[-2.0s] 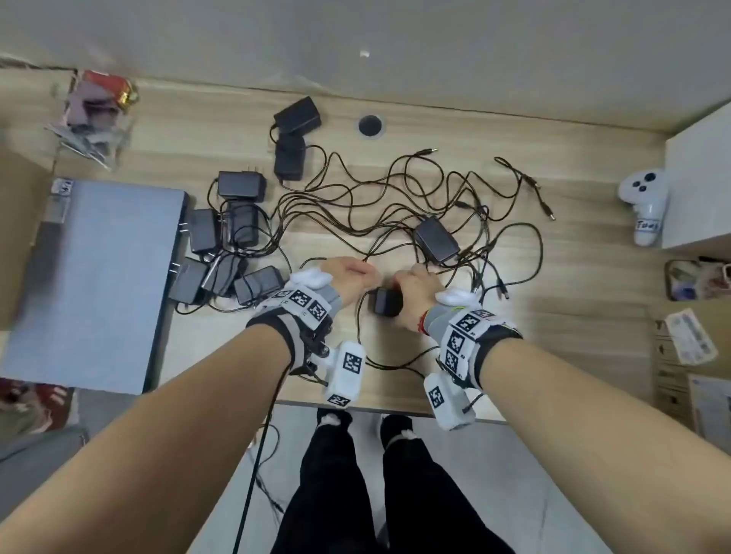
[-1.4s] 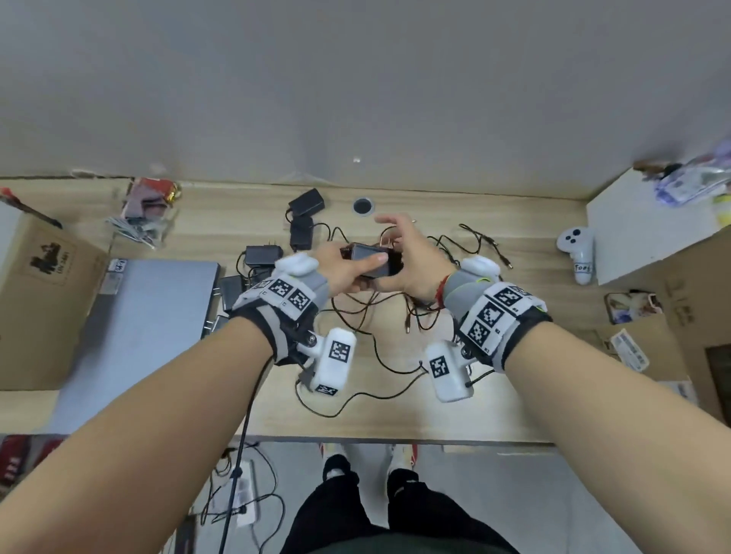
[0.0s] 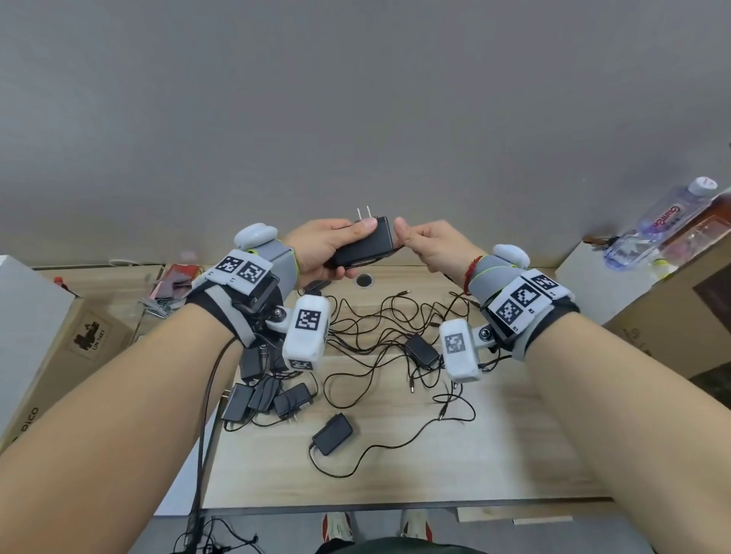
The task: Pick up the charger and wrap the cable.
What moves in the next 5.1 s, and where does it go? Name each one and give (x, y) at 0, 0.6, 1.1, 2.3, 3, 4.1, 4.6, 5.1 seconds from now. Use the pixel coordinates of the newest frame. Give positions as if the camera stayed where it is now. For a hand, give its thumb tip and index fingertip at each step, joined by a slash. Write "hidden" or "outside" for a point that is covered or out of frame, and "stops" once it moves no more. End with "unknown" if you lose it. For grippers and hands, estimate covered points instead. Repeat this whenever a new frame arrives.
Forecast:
black charger with cable: (364, 242) (350, 233) (359, 262) (341, 249) (365, 233) (374, 242) (352, 231) (369, 249)
left hand: (373, 216)/(372, 238) (370, 222)/(355, 227) (378, 263)/(363, 254) (369, 253)/(347, 241) (385, 240)/(364, 229) (398, 256)/(372, 238) (378, 234)/(351, 225) (391, 265)/(368, 248)
right hand: (394, 219)/(383, 250) (383, 248)/(382, 263) (382, 227)/(390, 232) (361, 244)/(364, 253) (379, 237)/(378, 251) (387, 217)/(390, 229) (365, 259)/(366, 270) (386, 213)/(393, 220)

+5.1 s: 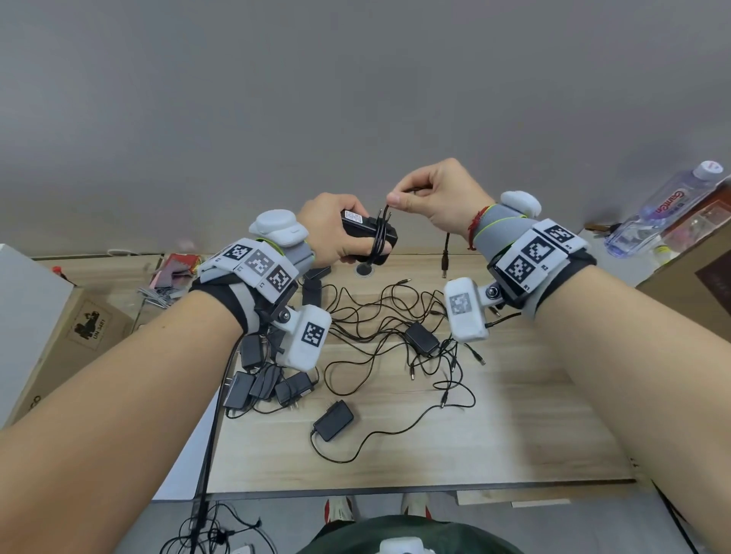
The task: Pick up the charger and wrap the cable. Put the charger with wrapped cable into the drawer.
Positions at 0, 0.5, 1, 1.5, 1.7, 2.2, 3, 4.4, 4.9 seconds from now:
black charger with cable: (369, 234) (358, 202) (334, 234) (346, 242) (343, 235) (353, 228) (359, 228) (365, 256) (414, 299)
left hand: (391, 250)/(368, 233) (379, 204)/(354, 199) (360, 232)/(329, 228) (366, 249)/(361, 229) (357, 229)/(347, 220) (352, 220)/(345, 210) (360, 223)/(358, 217) (387, 264)/(374, 255) (429, 311)/(410, 294)
right hand: (386, 197)/(393, 204) (375, 239)/(370, 260) (356, 249)/(359, 264) (365, 230)/(357, 231) (366, 227)/(360, 226) (359, 239)/(369, 233) (371, 218)/(377, 208) (388, 219)/(388, 215) (429, 275)/(418, 290)

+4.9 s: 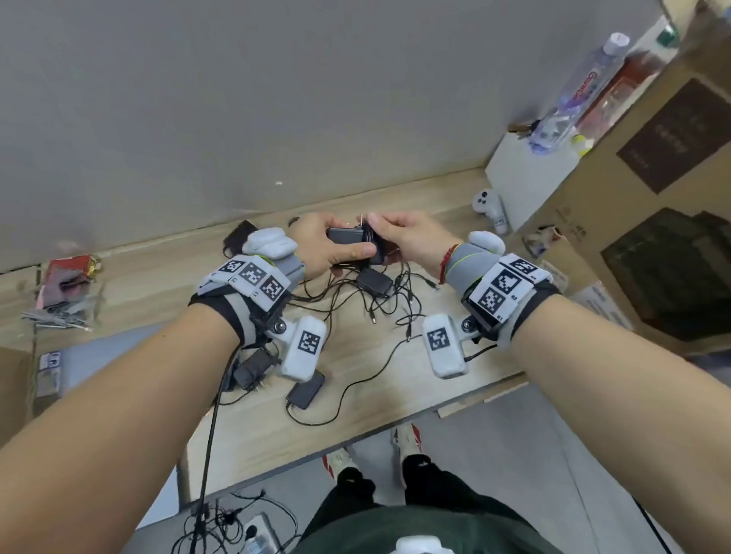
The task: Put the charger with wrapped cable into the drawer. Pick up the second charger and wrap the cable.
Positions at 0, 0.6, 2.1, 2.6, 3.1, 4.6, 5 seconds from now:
black charger with cable: (356, 243) (469, 355) (488, 439) (492, 456) (501, 466) (511, 501) (511, 501)
gray drawer with wooden front: hidden hidden (518, 407) (521, 435) (524, 447) (518, 457) (518, 457)
left hand: (376, 252)/(351, 240) (477, 355)/(469, 348) (488, 437)/(482, 423) (494, 459)/(488, 441) (501, 468)/(498, 450) (507, 445)/(516, 446) (462, 384)/(466, 381)
right hand: (366, 213)/(359, 233) (484, 333)/(477, 353) (526, 439)/(526, 440) (551, 466)/(552, 474) (542, 465)/(553, 479) (512, 454)/(515, 454) (477, 387)/(475, 388)

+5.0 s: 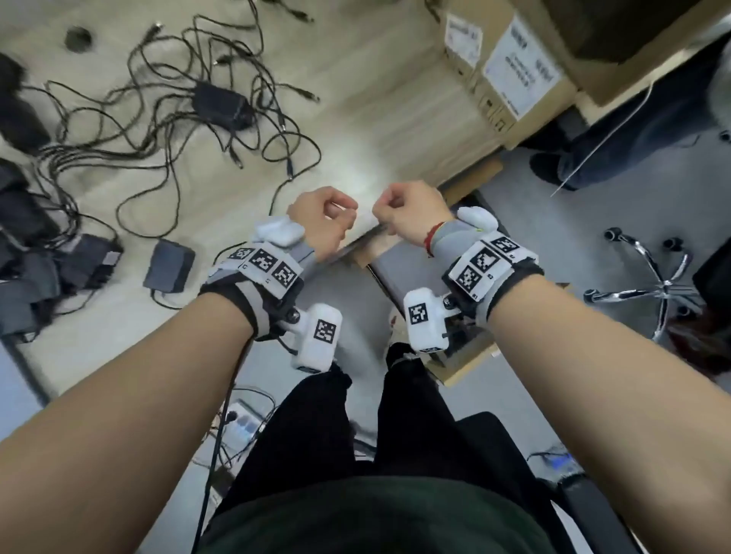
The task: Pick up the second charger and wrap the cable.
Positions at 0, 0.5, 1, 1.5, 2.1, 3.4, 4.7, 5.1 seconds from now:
black charger with cable: (169, 266) (155, 272) (164, 235) outside outside outside hidden outside
left hand: (354, 211)/(358, 206) (171, 237)/(157, 230) (196, 252)/(178, 266) (75, 87)/(9, 87) outside outside outside outside
right hand: (378, 211)/(376, 215) (214, 167)/(215, 174) (218, 197)/(221, 202) (113, 146)/(150, 162) outside outside outside outside

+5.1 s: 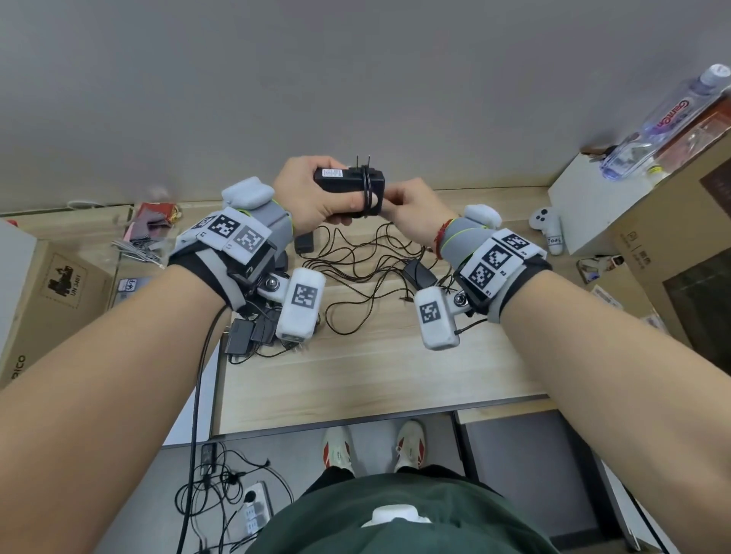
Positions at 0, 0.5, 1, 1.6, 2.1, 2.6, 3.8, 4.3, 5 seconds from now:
black charger with cable: (351, 190) (324, 196) (345, 205) (332, 164) (345, 206) (366, 190) (331, 207) (327, 192) (348, 196)
left hand: (369, 203)/(352, 189) (343, 207)/(322, 191) (365, 224)/(343, 204) (358, 171)/(332, 166) (357, 224)/(341, 205) (385, 203)/(362, 189) (357, 228)/(349, 196) (337, 190)/(323, 183) (349, 199)/(340, 184)
right hand: (367, 200)/(369, 218) (344, 214)/(345, 225) (365, 166)/(370, 173) (349, 209)/(346, 221) (364, 178)/(369, 184) (379, 178)/(379, 201) (351, 206)/(356, 202) (343, 206)/(358, 192) (350, 198)/(375, 202)

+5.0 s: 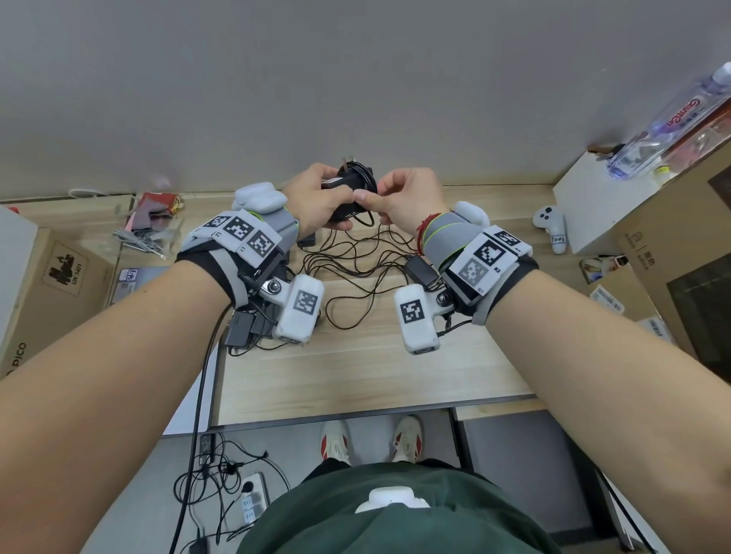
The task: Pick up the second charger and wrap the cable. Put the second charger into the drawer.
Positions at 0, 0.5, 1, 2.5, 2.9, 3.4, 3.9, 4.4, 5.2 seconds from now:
black charger with cable: (351, 190) (353, 191) (337, 194) (368, 226) (397, 249) (413, 276) (485, 335) (554, 461) (537, 512)
left hand: (352, 193)/(343, 177) (352, 191)/(346, 180) (351, 147)/(343, 194) (384, 235)/(370, 222) (417, 253)/(395, 243) (446, 268)/(408, 271) (494, 307)/(477, 321) (517, 442)/(511, 436) (503, 490)/(501, 484)
right hand: (353, 192)/(379, 196) (368, 191)/(376, 174) (354, 198)/(358, 180) (385, 194)/(375, 206) (412, 213)/(404, 232) (430, 244)/(422, 257) (483, 325)/(498, 317) (546, 459)/(557, 449) (544, 517)/(544, 497)

